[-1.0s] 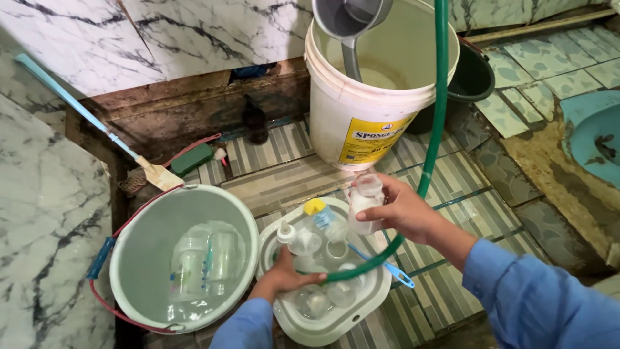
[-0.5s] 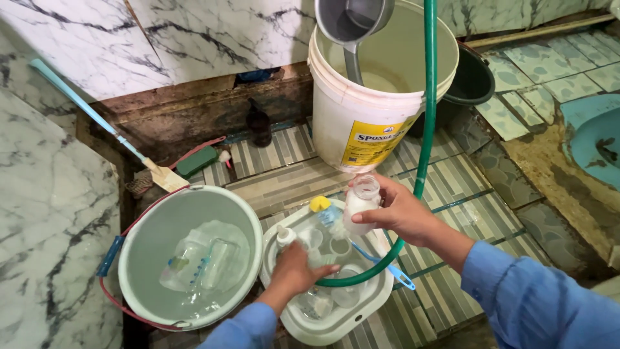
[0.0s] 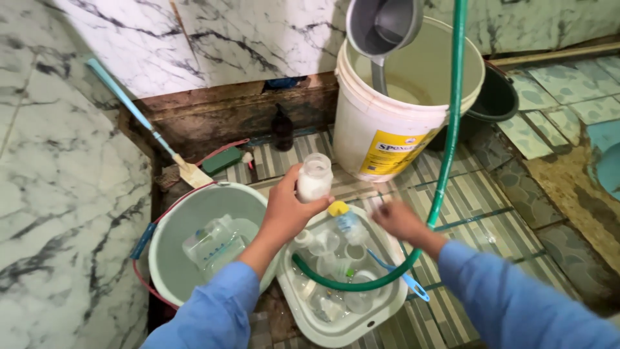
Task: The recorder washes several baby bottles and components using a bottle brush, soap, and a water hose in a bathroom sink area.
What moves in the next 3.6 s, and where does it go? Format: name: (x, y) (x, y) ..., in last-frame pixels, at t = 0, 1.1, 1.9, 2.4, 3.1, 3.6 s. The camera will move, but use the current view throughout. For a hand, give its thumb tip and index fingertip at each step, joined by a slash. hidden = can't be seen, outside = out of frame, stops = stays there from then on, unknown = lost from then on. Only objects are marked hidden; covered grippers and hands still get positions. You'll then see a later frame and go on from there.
clear soapy baby bottle: (314, 179) (263, 172) (259, 184) (263, 200) (266, 200) (267, 177)
blue bottle brush with yellow sponge tip: (366, 247) (355, 141) (343, 147) (333, 159) (325, 185) (326, 151)
left hand: (333, 199)/(315, 173) (278, 187)/(269, 155) (270, 201)/(263, 167) (272, 218)/(268, 183) (272, 218)/(274, 189) (270, 190)/(268, 159)
right hand: (372, 215)/(379, 221) (379, 138)/(377, 128) (361, 148)/(368, 137) (346, 165)/(351, 150) (365, 178)/(357, 162) (339, 164)/(344, 161)

